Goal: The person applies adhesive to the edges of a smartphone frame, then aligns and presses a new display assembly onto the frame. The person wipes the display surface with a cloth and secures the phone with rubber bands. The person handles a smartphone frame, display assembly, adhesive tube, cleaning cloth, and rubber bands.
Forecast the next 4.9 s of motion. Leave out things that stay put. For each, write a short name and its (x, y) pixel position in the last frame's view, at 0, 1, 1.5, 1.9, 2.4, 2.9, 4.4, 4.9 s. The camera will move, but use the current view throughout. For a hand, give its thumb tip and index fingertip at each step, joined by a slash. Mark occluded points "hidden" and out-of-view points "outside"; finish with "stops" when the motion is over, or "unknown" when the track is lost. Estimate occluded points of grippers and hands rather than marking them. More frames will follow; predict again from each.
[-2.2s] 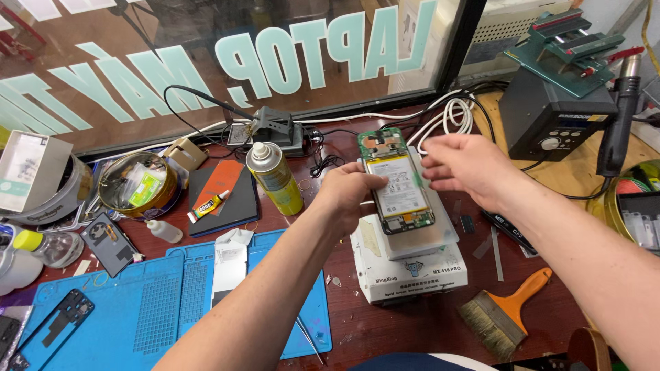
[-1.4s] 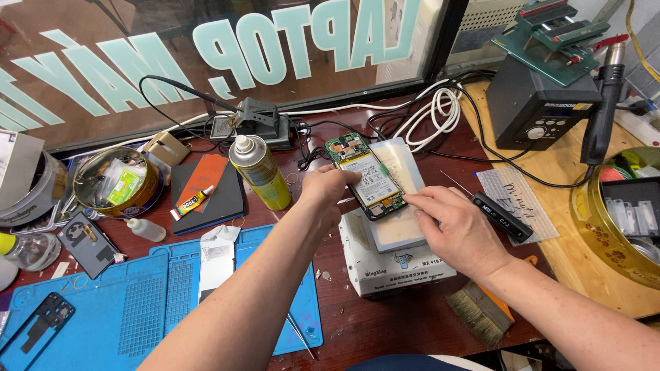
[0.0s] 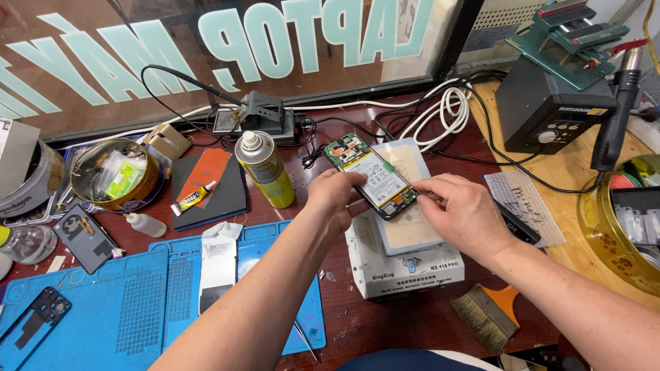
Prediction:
smartphone with exposed battery: (371, 176) (370, 178) (371, 177) (375, 171) (383, 151) (378, 132) (388, 132) (390, 129)
left hand: (362, 177)/(357, 170) (362, 178)/(358, 172) (363, 179)/(359, 172) (367, 172)/(364, 165) (373, 153)/(369, 146) (378, 139)/(372, 116) (384, 140)/(381, 118) (389, 138)/(386, 112)
right hand: (422, 199)/(416, 186) (417, 215)/(415, 195) (417, 202)/(419, 201) (427, 183)/(420, 178) (430, 176)/(423, 172) (427, 170)/(417, 136) (438, 169)/(425, 147) (440, 167)/(433, 157)

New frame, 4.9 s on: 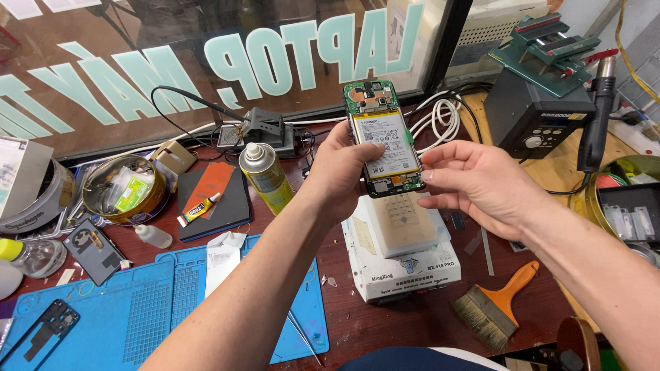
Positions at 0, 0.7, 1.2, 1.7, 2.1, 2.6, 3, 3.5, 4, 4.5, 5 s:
smartphone with exposed battery: (383, 139) (384, 141) (383, 144) (389, 147) (405, 169) (410, 186) (405, 200) (397, 205) stops
left hand: (381, 147)/(379, 123) (382, 148)/(378, 123) (383, 153)/(375, 129) (386, 159)/(379, 133) (398, 167)/(397, 153) (408, 174)/(414, 163) (385, 155)/(404, 164) (380, 184)/(368, 177) (381, 190)/(368, 161) (380, 191)/(377, 177) (381, 190)/(376, 174)
right hand: (430, 173)/(424, 164) (426, 175)/(422, 157) (428, 177)/(421, 167) (424, 169)/(411, 161) (437, 139)/(423, 143) (437, 129)/(427, 121) (417, 148)/(411, 138) (406, 178)/(410, 164) (405, 184)/(409, 160) (404, 175)/(399, 158) (406, 168)/(398, 160)

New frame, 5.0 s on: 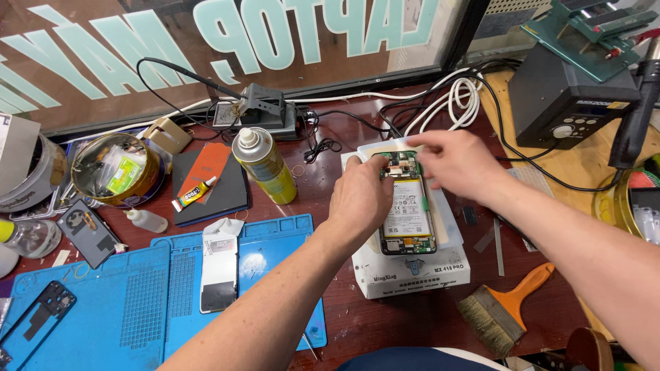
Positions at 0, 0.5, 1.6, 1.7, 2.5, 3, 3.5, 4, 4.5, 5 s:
smartphone with exposed battery: (403, 202) (405, 202) (405, 201) (405, 201) (410, 198) (416, 200) (418, 186) (266, 192) (172, 215) (138, 204)
small white cleaning cloth: (223, 230) (223, 230) (223, 230) (223, 230) (223, 230) (223, 230) (223, 230) (223, 230) (224, 219) (224, 210)
left hand: (389, 181)/(384, 162) (390, 181)/(385, 161) (388, 181)/(378, 156) (385, 183)/(362, 166) (401, 191)/(384, 185) (410, 189)/(395, 181) (409, 176)/(403, 168) (263, 169)/(303, 182) (160, 206)/(175, 200) (123, 191)/(138, 186)
right hand: (418, 156)/(409, 147) (422, 176)/(419, 170) (428, 181)/(429, 169) (424, 185)/(426, 174) (422, 191)/(425, 175) (420, 196)/(430, 183) (418, 175)/(418, 173) (280, 229)/(292, 202) (280, 230)/(280, 221) (244, 208)/(250, 208)

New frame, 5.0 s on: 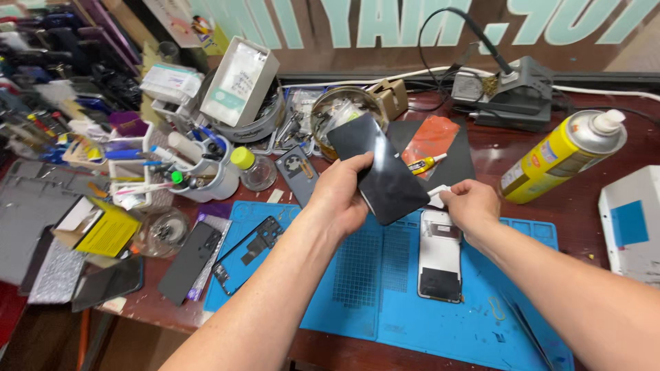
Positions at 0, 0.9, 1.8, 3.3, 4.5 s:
smartphone with exposed battery: (377, 169) (516, 163) (532, 151) (521, 184) (475, 138)
small white cleaning cloth: (438, 196) (621, 131) (619, 131) (658, 115) (625, 137)
left hand: (371, 152)/(379, 150) (521, 143)/(521, 129) (545, 136)/(540, 129) (532, 163)/(541, 166) (462, 123)/(476, 122)
right hand: (442, 197)/(447, 198) (606, 115)/(600, 109) (610, 117)/(603, 110) (594, 101)/(589, 91) (603, 122)/(603, 115)

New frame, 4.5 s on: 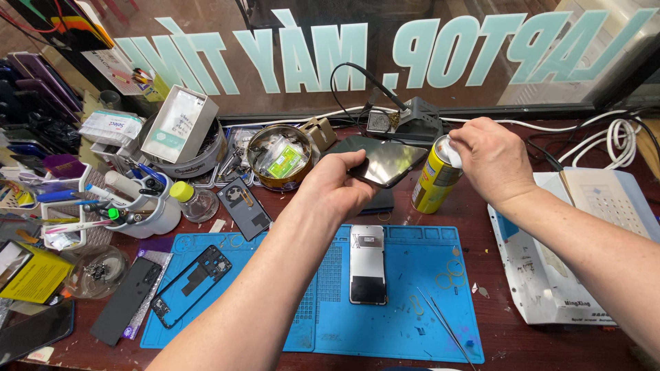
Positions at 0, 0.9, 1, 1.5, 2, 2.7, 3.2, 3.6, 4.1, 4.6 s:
smartphone with exposed battery: (373, 161) (365, 168) (366, 167) (367, 166) (382, 170) (383, 173) (391, 185) (397, 178) (406, 171) (391, 146)
small white cleaning cloth: (451, 153) (417, 184) (404, 189) (460, 148) (448, 150) (398, 135) (405, 148) (420, 132) (439, 116) (463, 135)
left hand: (360, 150)/(373, 149) (355, 161)/(368, 161) (358, 157)/(372, 156) (358, 149)/(364, 151) (376, 194)/(385, 157) (365, 179)/(372, 160) (371, 187)/(375, 169) (373, 184)/(376, 166) (383, 175)/(385, 162) (361, 161)/(369, 157)
right hand: (454, 144)/(454, 139) (409, 170)/(405, 162) (406, 178)/(404, 166) (461, 135)/(463, 130) (452, 138)/(455, 136) (409, 128)/(405, 117) (405, 147)/(402, 137) (425, 136)/(418, 125) (449, 117)/(445, 106) (474, 135)/(472, 123)

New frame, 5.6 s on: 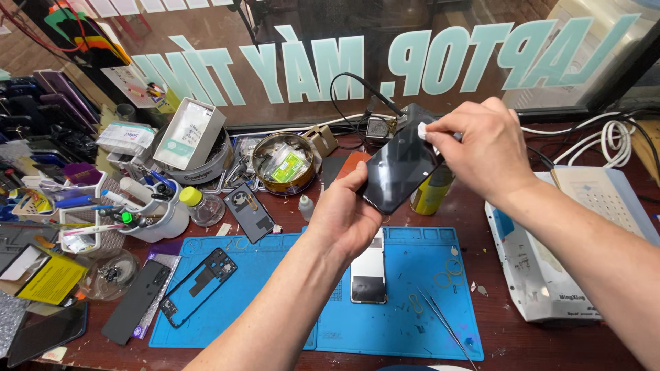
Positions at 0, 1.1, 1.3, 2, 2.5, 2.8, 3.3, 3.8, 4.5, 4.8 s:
smartphone with exposed battery: (402, 160) (356, 168) (337, 172) (290, 180) (245, 183) (223, 185) (148, 190) outside outside outside
small white cleaning cloth: (426, 133) (404, 198) (370, 245) (370, 245) hidden hidden hidden hidden hidden hidden
left hand: (358, 165)/(378, 161) (331, 177)/(342, 169) (313, 183)/(316, 165) (261, 151)/(261, 135) (227, 138)/(235, 143) (204, 146)/(213, 147) (123, 151)/(128, 150) outside outside outside
right hand: (417, 140)/(421, 136) (405, 189)/(410, 185) (384, 200)/(386, 195) (297, 174)/(287, 166) (245, 173)/(241, 168) (220, 149)/(218, 152) (124, 141)/(130, 145) outside outside outside

